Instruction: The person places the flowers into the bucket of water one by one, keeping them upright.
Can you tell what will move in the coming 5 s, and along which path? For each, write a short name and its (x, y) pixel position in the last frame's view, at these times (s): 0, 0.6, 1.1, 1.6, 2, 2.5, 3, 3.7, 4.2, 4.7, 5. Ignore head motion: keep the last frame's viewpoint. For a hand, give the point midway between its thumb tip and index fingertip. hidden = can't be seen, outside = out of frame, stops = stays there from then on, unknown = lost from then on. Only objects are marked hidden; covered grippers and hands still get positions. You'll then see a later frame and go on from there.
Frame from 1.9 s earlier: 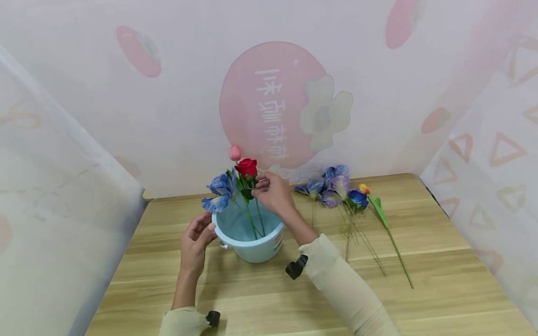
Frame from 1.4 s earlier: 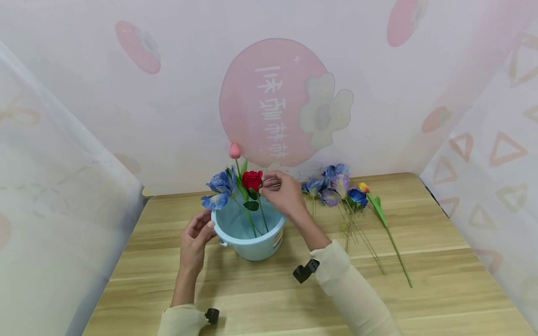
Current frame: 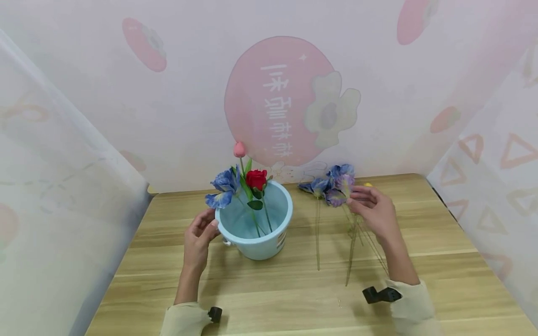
yellow-orange tulip: (368, 186) (368, 186) (368, 186) (368, 186) (368, 186) (389, 221) (390, 219) (389, 213) (385, 210) (372, 202) (361, 196)
right hand: (340, 194) (366, 195) (373, 199) (381, 207) (380, 214) (376, 218) (378, 216) (378, 209) (374, 205) (363, 197) (353, 192)

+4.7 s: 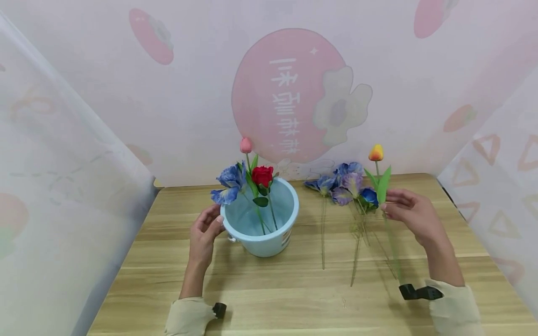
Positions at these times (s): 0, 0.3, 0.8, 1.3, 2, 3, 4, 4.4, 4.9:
yellow-orange tulip: (382, 203) (370, 196) (357, 181) (332, 169) (311, 156) (288, 150) (280, 172) (277, 177) (278, 184)
right hand: (371, 197) (361, 191) (347, 177) (323, 166) (302, 152) (280, 148) (270, 172) stops

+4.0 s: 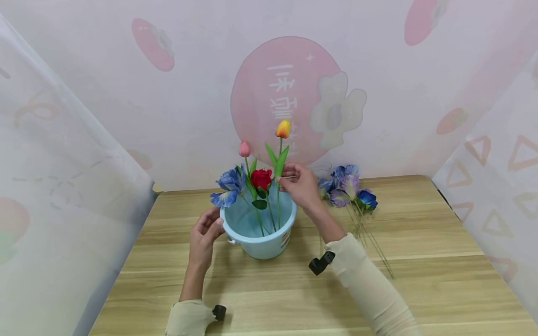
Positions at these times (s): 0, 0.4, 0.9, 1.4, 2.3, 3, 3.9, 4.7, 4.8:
yellow-orange tulip: (278, 175) (276, 179) (276, 187) stops
right hand: (269, 174) (266, 178) (269, 177) (280, 179) (330, 182) (355, 192) (358, 207) (354, 217) (353, 218)

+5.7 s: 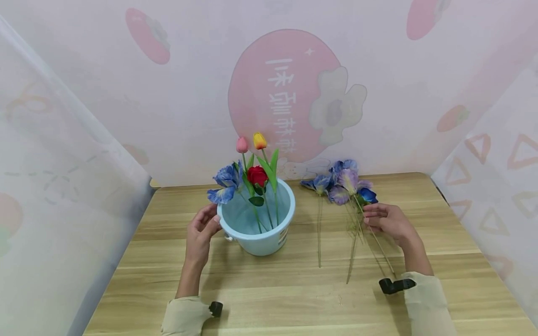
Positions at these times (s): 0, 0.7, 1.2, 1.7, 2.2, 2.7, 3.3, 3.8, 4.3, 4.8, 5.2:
purple iris: (349, 183) (354, 178) (364, 165) (364, 156) (343, 146) (321, 134) (283, 114) (253, 111) (243, 112) (234, 135) (231, 150)
right hand: (353, 213) (353, 208) (357, 202) (353, 196) (336, 190) (315, 181) (280, 165) (257, 160) (247, 160) (241, 176) (239, 187)

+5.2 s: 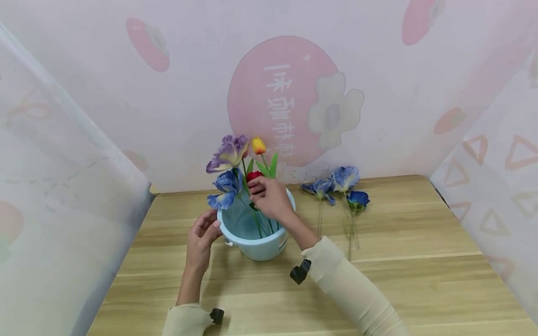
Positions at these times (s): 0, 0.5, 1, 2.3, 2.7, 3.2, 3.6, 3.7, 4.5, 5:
blue iris: (320, 189) (320, 189) (320, 189) (320, 189) (320, 189) (320, 189) (320, 188) (320, 188) (318, 169) (320, 159)
blue iris: (345, 178) (345, 178) (345, 178) (345, 178) (345, 178) (345, 178) (345, 178) (345, 178) (341, 178) (323, 189)
right hand: (239, 191) (240, 197) (244, 195) (315, 202) (314, 205) (312, 209) (311, 212) (311, 212) (311, 202) (310, 196)

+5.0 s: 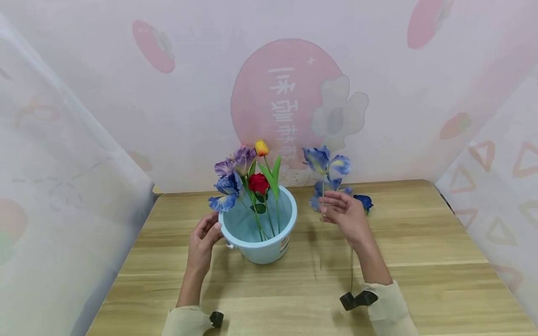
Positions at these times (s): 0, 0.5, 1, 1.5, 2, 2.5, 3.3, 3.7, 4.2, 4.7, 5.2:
blue iris: (323, 162) (312, 148) (291, 117) (264, 110) (253, 127) (254, 141) (257, 149) stops
right hand: (313, 199) (301, 190) (284, 169) (261, 161) (251, 168) (257, 178) (258, 186) (266, 184) (290, 185) (319, 192) (333, 199)

